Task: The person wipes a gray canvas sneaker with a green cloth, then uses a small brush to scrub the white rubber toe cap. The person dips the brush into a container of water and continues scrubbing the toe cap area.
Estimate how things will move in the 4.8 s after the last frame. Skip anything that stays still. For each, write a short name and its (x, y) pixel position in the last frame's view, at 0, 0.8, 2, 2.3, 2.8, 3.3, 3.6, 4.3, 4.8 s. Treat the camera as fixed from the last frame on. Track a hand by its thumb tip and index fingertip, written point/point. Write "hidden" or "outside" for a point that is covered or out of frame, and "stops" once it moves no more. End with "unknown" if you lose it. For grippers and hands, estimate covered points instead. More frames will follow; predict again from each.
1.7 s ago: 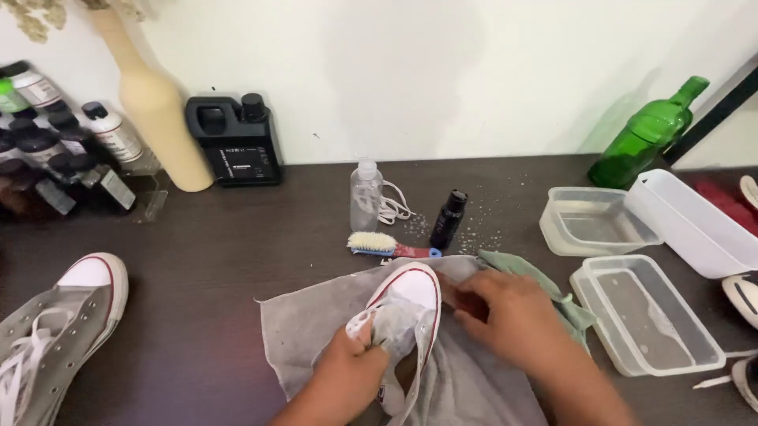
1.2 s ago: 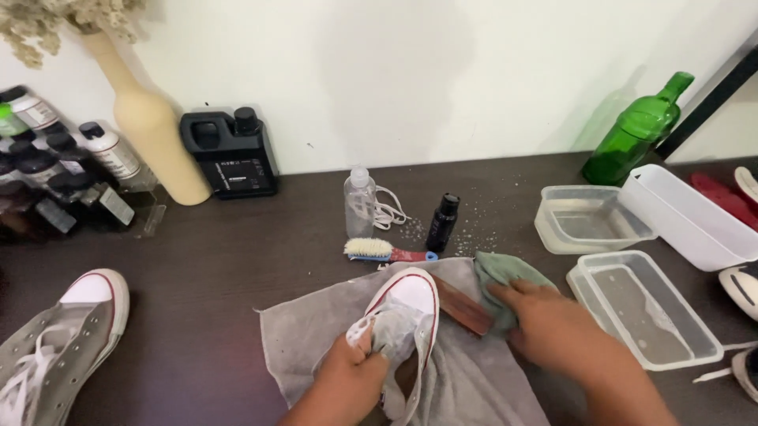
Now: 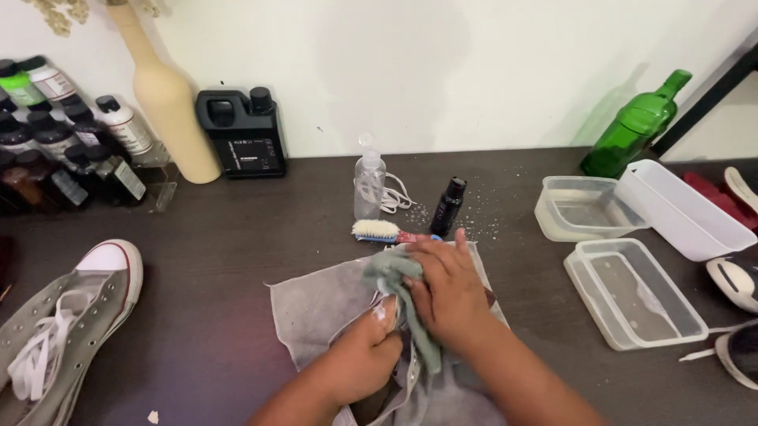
gray canvas sneaker without laces: (391, 349) (393, 340) (401, 330) (395, 348) (393, 344) (398, 338) (406, 332) (401, 343) (399, 345)
green cloth: (403, 290) (395, 281) (489, 260) (402, 286) (421, 287) (430, 301) (500, 263) (425, 284) (427, 288)
left hand: (399, 333)/(428, 308) (393, 331)/(389, 341) (389, 330)/(423, 294) (403, 324)/(415, 288) (394, 328)/(422, 288) (396, 333)/(432, 290) (391, 329)/(427, 290) (390, 328)/(415, 311) (393, 330)/(406, 318)
right hand: (412, 278)/(408, 257) (400, 312)/(391, 268) (517, 281)/(535, 221) (408, 323)/(394, 287) (422, 321)/(413, 282) (445, 326)/(438, 302) (541, 264)/(532, 242) (437, 327)/(434, 316) (438, 343)/(446, 339)

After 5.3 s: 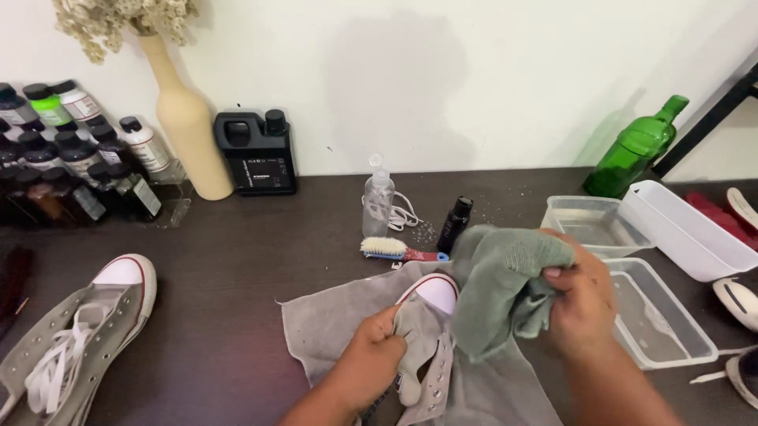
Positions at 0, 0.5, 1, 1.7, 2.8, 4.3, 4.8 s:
green cloth: (503, 284) (434, 303) (490, 283) (431, 288) (423, 289) (428, 289) (431, 290)
left hand: (401, 349)/(434, 324) (410, 339)/(431, 316) (401, 357)/(437, 332) (403, 359)/(424, 341) (406, 363)/(415, 346) (400, 353)/(426, 316) (395, 352)/(426, 305)
right hand: (552, 284)/(535, 239) (444, 347)/(430, 313) (520, 269)/(508, 253) (439, 329)/(427, 317) (432, 331)/(405, 313) (455, 311)/(425, 307) (465, 295)/(434, 296)

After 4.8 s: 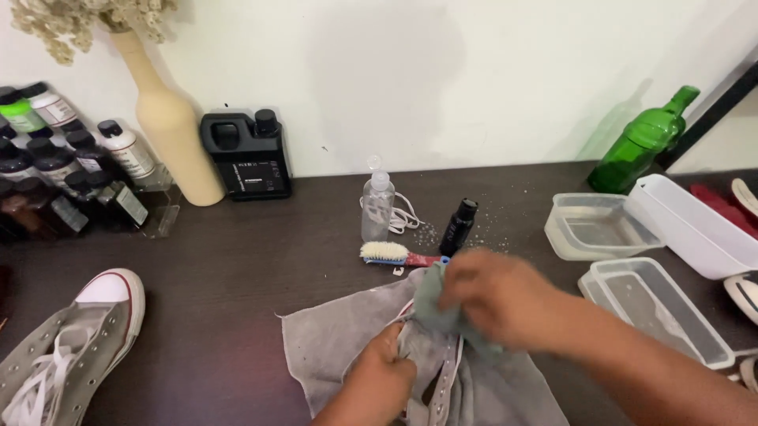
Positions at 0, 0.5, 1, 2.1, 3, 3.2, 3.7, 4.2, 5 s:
green cloth: (438, 303) (439, 302) (432, 299) (424, 293) (429, 294) (443, 296) (460, 306) (425, 315) (432, 310)
left hand: (401, 369)/(432, 316) (402, 372)/(432, 321) (412, 370)/(436, 326) (411, 370)/(428, 325) (412, 370)/(431, 330) (420, 371)/(431, 332) (419, 365)/(423, 319) (415, 366)/(430, 319) (421, 367)/(430, 313)
right hand: (474, 308)/(441, 309) (457, 355)/(473, 349) (442, 347)/(433, 334) (441, 329)/(436, 326) (449, 329)/(439, 315) (458, 300)/(429, 287) (491, 301)/(443, 286) (440, 342)/(415, 337) (445, 351)/(435, 355)

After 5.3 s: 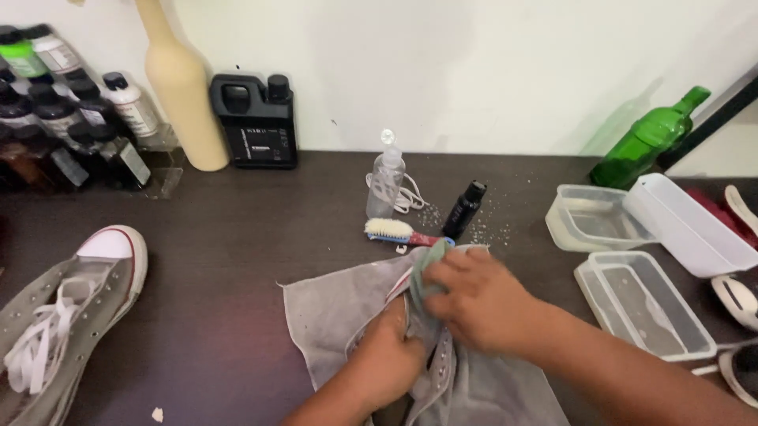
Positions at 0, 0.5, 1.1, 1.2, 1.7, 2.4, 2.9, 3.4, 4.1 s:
gray canvas sneaker without laces: (420, 349) (422, 352) (414, 337) (406, 333) (417, 334) (406, 362) (407, 351) (402, 349) (407, 355)
green cloth: (430, 278) (435, 285) (553, 236) (574, 245) (547, 306) (554, 295) stops
left hand: (416, 339)/(426, 281) (417, 337)/(429, 297) (410, 344)/(418, 296) (406, 341)/(412, 293) (412, 341)/(431, 296) (409, 320)/(404, 276) (390, 305)/(388, 262) (387, 302)/(378, 314) (384, 309)/(381, 324)
right hand: (440, 320)/(441, 311) (453, 334)/(444, 331) (664, 217)/(610, 209) (691, 223)/(641, 235) (571, 270)/(548, 271) (460, 398)/(460, 330) (466, 271)/(488, 292) (459, 273)/(473, 286) (504, 276)/(488, 281)

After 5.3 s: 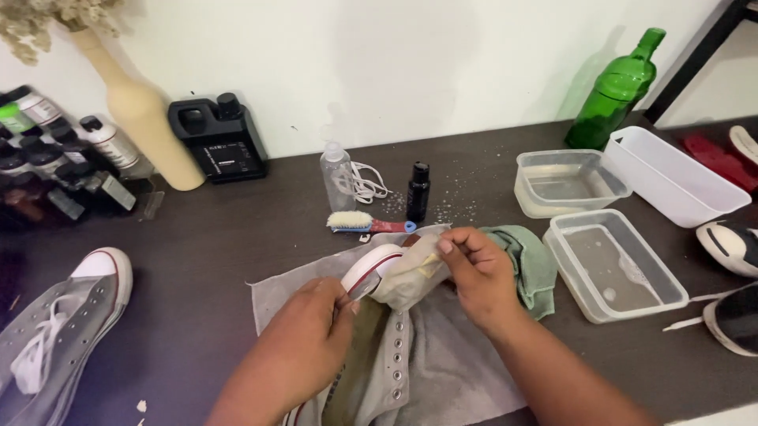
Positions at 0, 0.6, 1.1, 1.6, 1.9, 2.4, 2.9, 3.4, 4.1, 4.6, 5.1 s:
brown wooden brush: (417, 244) (417, 244) (417, 244) (417, 244) (417, 244) (417, 244) (417, 244) (417, 244) (468, 198) (434, 234) (410, 246)
left hand: (353, 305)/(344, 322) (357, 300)/(345, 295) (373, 270)/(378, 258) (404, 252)/(419, 253) (407, 252)/(415, 261) (406, 254)/(413, 265) (415, 265)/(420, 263) (409, 259)/(421, 256) (396, 249)/(409, 241) (388, 250)/(409, 241) (391, 250)/(421, 238)
right hand: (444, 243)/(440, 244) (449, 238)/(441, 249) (452, 237)/(442, 247) (448, 240)/(439, 251) (448, 240)/(442, 239) (449, 241)/(447, 235) (470, 238)/(467, 222) (471, 235)/(470, 226) (478, 230)/(499, 191) (447, 255)/(448, 218) (431, 258)/(421, 238)

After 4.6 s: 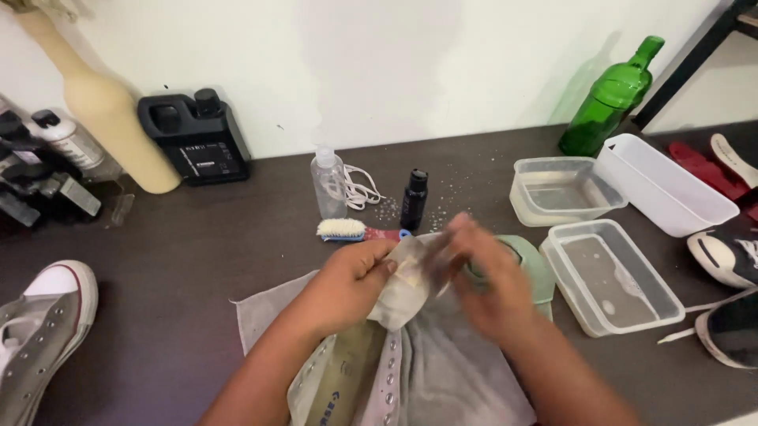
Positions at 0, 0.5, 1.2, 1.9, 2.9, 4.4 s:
gray canvas sneaker without laces: (359, 351) (362, 351) (360, 355) (359, 353) (341, 353) (305, 344)
brown wooden brush: (443, 258) (414, 268) (407, 288) (434, 274) (434, 265) (411, 255)
gray towel: (383, 343) (383, 343) (383, 343) (383, 343) (383, 343) (365, 366)
left hand: (386, 266)/(407, 254) (390, 267)/(421, 252) (393, 267)/(424, 247) (397, 263)/(418, 273) (320, 246)/(330, 239) (276, 319)/(281, 321)
right hand: (447, 270)/(451, 232) (430, 272)/(420, 252) (421, 299)/(416, 267) (433, 298)/(446, 253) (436, 285)/(440, 246) (413, 267)/(422, 234)

